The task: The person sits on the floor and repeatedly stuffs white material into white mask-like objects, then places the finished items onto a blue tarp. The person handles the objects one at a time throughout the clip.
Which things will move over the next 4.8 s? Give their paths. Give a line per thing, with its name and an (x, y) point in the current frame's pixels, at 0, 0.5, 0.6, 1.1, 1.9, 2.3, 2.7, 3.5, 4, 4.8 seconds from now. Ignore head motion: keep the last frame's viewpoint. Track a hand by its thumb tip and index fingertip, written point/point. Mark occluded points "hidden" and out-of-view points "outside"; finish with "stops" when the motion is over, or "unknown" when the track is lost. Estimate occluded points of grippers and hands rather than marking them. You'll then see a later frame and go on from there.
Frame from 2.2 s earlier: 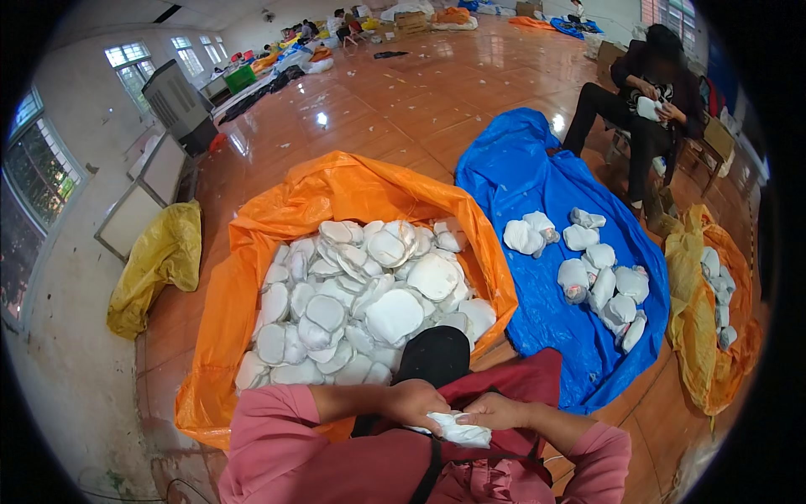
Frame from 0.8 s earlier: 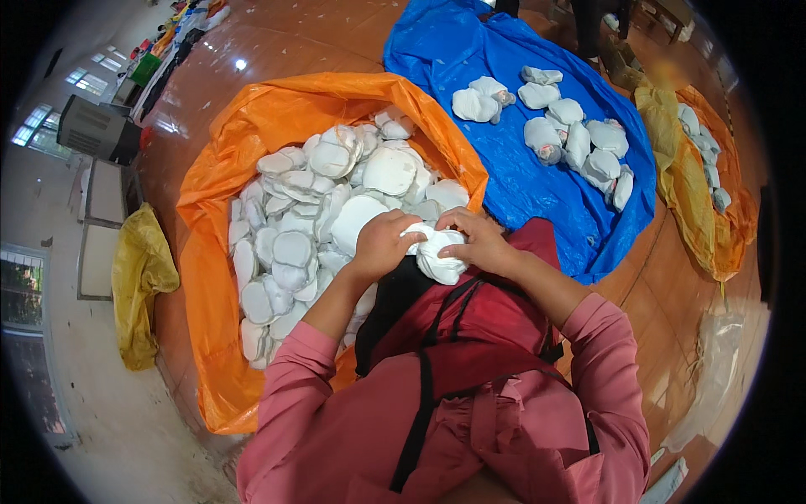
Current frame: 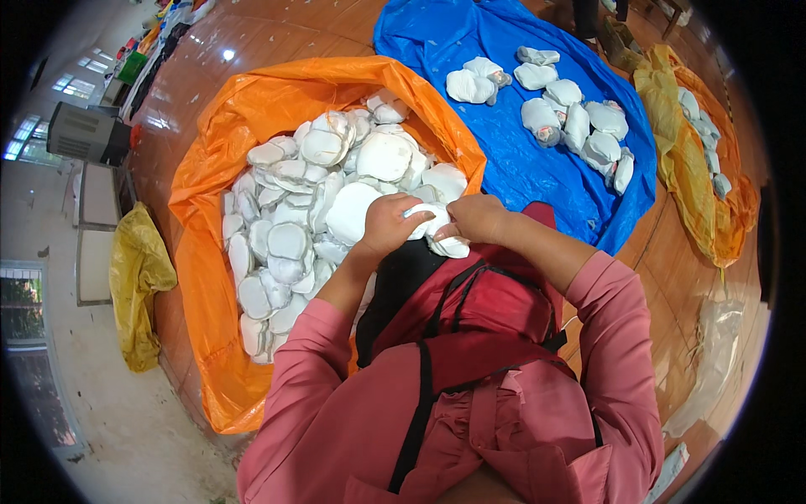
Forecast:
white and grey plush doll shell: (436, 228) (432, 225) (430, 225) (422, 231) (435, 266) (460, 317) (459, 329) (475, 284) (461, 242) (442, 241)
left hand: (428, 216)/(423, 207) (426, 211)/(420, 209) (426, 210)/(421, 208) (413, 207)/(413, 208) (422, 243)/(417, 241) (438, 292)/(433, 291) (438, 291)/(433, 298) (456, 314)/(457, 290) (467, 237)/(437, 210) (446, 211)/(444, 192)
right hand: (435, 240)/(460, 227) (437, 239)/(460, 230) (437, 239)/(459, 229) (436, 241)/(450, 238) (443, 270)/(464, 256) (473, 313)/(484, 319) (484, 335)/(484, 341) (478, 299)/(466, 271) (464, 260)/(472, 232) (459, 250)/(463, 246)

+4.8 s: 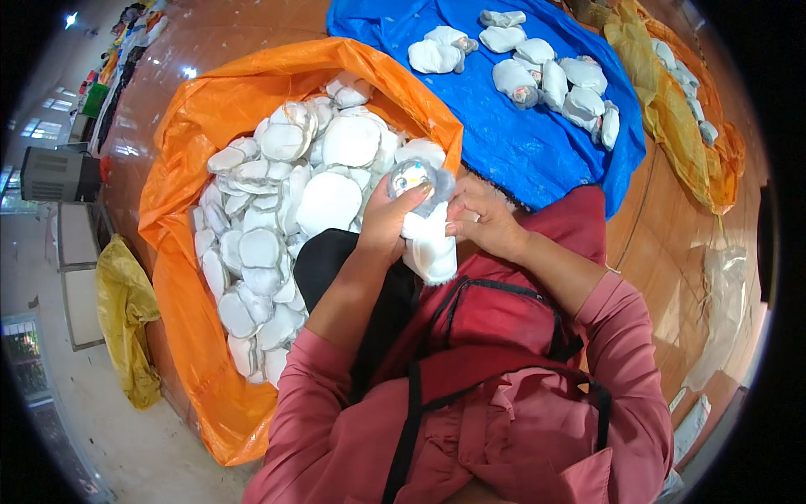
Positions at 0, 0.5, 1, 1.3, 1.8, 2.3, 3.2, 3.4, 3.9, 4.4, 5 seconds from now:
white and grey plush doll shell: (426, 223) (424, 234) (430, 232) (422, 214) (418, 206) (414, 209) (423, 216) (433, 213) (432, 200) (438, 212) (436, 205)
left hand: (425, 188)/(419, 168) (432, 196)/(427, 183) (434, 196)/(430, 187) (426, 178)/(404, 164) (418, 172)/(391, 158) (402, 172)/(397, 160) (413, 178)/(412, 162) (428, 185)/(414, 170) (416, 187)/(396, 145) (428, 204)/(408, 150) (425, 186)/(395, 157)
right hand: (446, 231)/(451, 226) (449, 236)/(446, 228) (443, 229)/(443, 218) (443, 228)/(438, 212) (436, 220)/(438, 208) (440, 220)/(436, 212) (449, 214)/(446, 207) (455, 210)/(453, 205) (457, 192)/(447, 185) (462, 223)/(446, 193) (442, 207)/(445, 186)

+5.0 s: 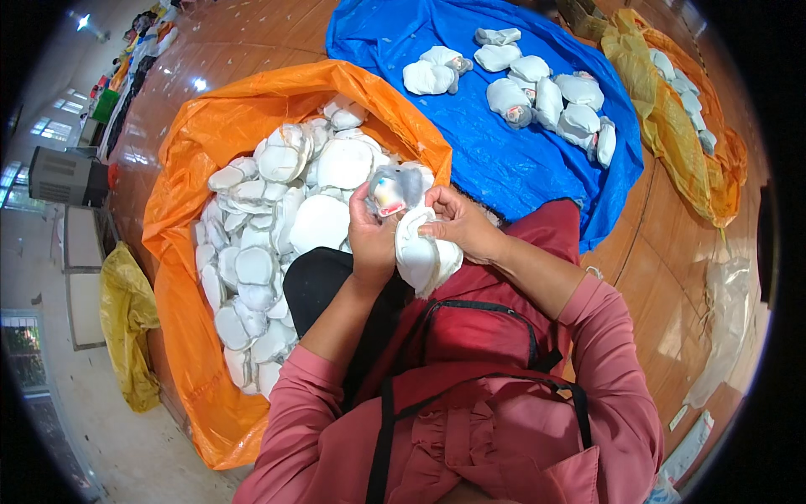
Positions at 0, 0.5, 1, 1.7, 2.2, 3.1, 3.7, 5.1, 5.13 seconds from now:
white and grey plush doll shell: (416, 229) (421, 227) (427, 217) (423, 224) (421, 227) (419, 218) (451, 203) (360, 185) (360, 185)
left hand: (406, 211)/(378, 182) (409, 205)/(387, 178) (413, 211)/(411, 207) (418, 225)/(409, 210) (407, 232)/(402, 221) (405, 219)/(390, 210) (428, 226)/(430, 219) (329, 175)/(321, 170) (334, 175)/(322, 171)
right hand: (420, 231)/(424, 211) (423, 226)/(429, 210) (426, 214)/(432, 200) (427, 226)/(429, 208) (422, 229)/(425, 224) (428, 213)/(412, 196) (441, 183)/(439, 173) (425, 234)/(426, 226) (431, 222)/(433, 215)

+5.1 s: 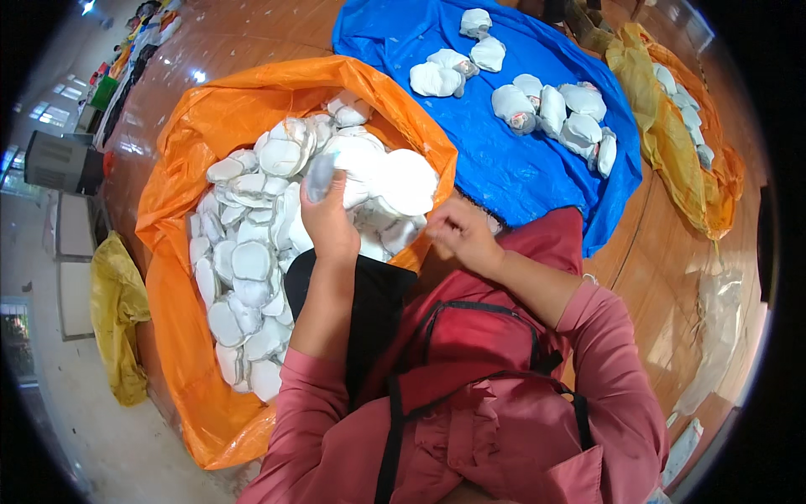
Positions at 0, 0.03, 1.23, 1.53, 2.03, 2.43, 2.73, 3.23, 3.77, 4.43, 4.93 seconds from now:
white and grey plush doll shell: (370, 178) (370, 178) (408, 226) (402, 221) (400, 215) (425, 211) (426, 234) (417, 234) (415, 221) (412, 215) (412, 213)
left hand: (339, 165)/(330, 160) (344, 166)/(331, 161) (400, 193)/(395, 185) (386, 185)/(383, 183) (378, 181)/(385, 185) (398, 194)/(384, 161) (421, 225)/(404, 166) (420, 216)/(390, 174) (411, 193)/(383, 177) (402, 191)/(381, 189) (397, 191)/(387, 191)
right hand: (432, 231)/(434, 224) (439, 219)/(442, 213) (421, 255)/(425, 223) (415, 258)/(424, 221) (416, 250)/(425, 224) (447, 228)/(433, 210) (450, 244)/(414, 229) (432, 236)/(421, 229) (429, 215)/(437, 212) (453, 201)/(434, 200) (452, 201)/(434, 194)

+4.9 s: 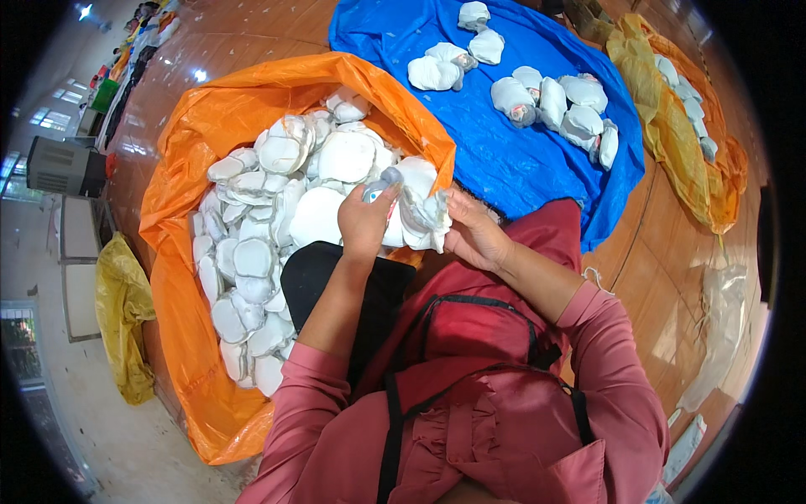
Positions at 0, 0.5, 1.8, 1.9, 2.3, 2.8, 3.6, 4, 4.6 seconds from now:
white and grey plush doll shell: (408, 212) (409, 214) (423, 248) (422, 249) (416, 256) (424, 248) (430, 241) stops
left hand: (393, 189)/(383, 189) (397, 187)/(381, 189) (418, 258)/(415, 233) (416, 255)/(411, 235) (416, 249)/(404, 244) (418, 228)/(409, 225) (426, 220)/(411, 223) stops
right hand: (446, 199)/(429, 191) (438, 215)/(437, 200) (441, 255)/(434, 240) (439, 259)/(433, 240) (432, 268)/(429, 246) (441, 249)/(431, 234) (439, 237)/(442, 222) (442, 234)/(443, 221) (442, 228)/(443, 211)

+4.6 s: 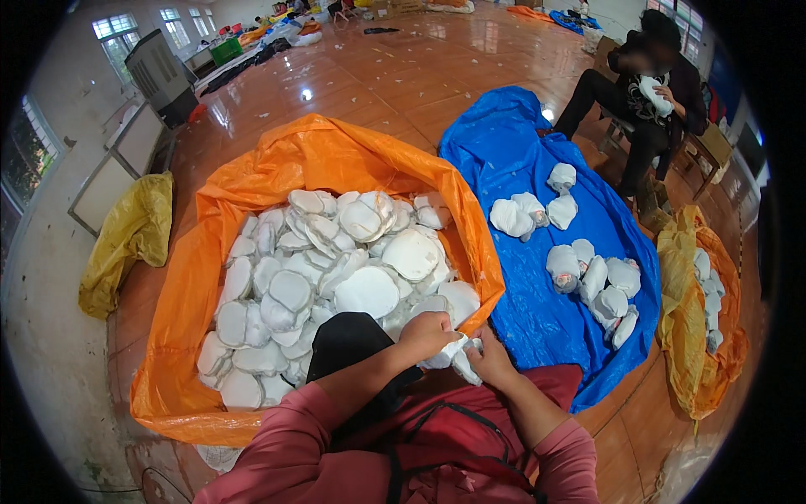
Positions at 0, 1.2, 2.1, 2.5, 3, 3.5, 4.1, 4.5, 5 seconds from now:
white and grey plush doll shell: (452, 354) (454, 372) (449, 372) (448, 373) (449, 372) (454, 377) (458, 364) (449, 359) (450, 358)
left hand: (460, 338)/(444, 335) (471, 367)/(468, 345) (458, 364)/(452, 348) (459, 365)/(452, 349) (459, 367)/(454, 351) (466, 375)/(472, 358) (469, 346)/(470, 338) (461, 334)/(459, 334) (464, 334)/(462, 331)
right hand: (466, 349)/(473, 337) (475, 360)/(474, 343) (467, 376)/(471, 351) (461, 381)/(467, 352) (460, 379)/(474, 358) (473, 382)/(484, 365) (485, 351)/(489, 348) (470, 361)/(475, 345) (463, 355)/(474, 344)

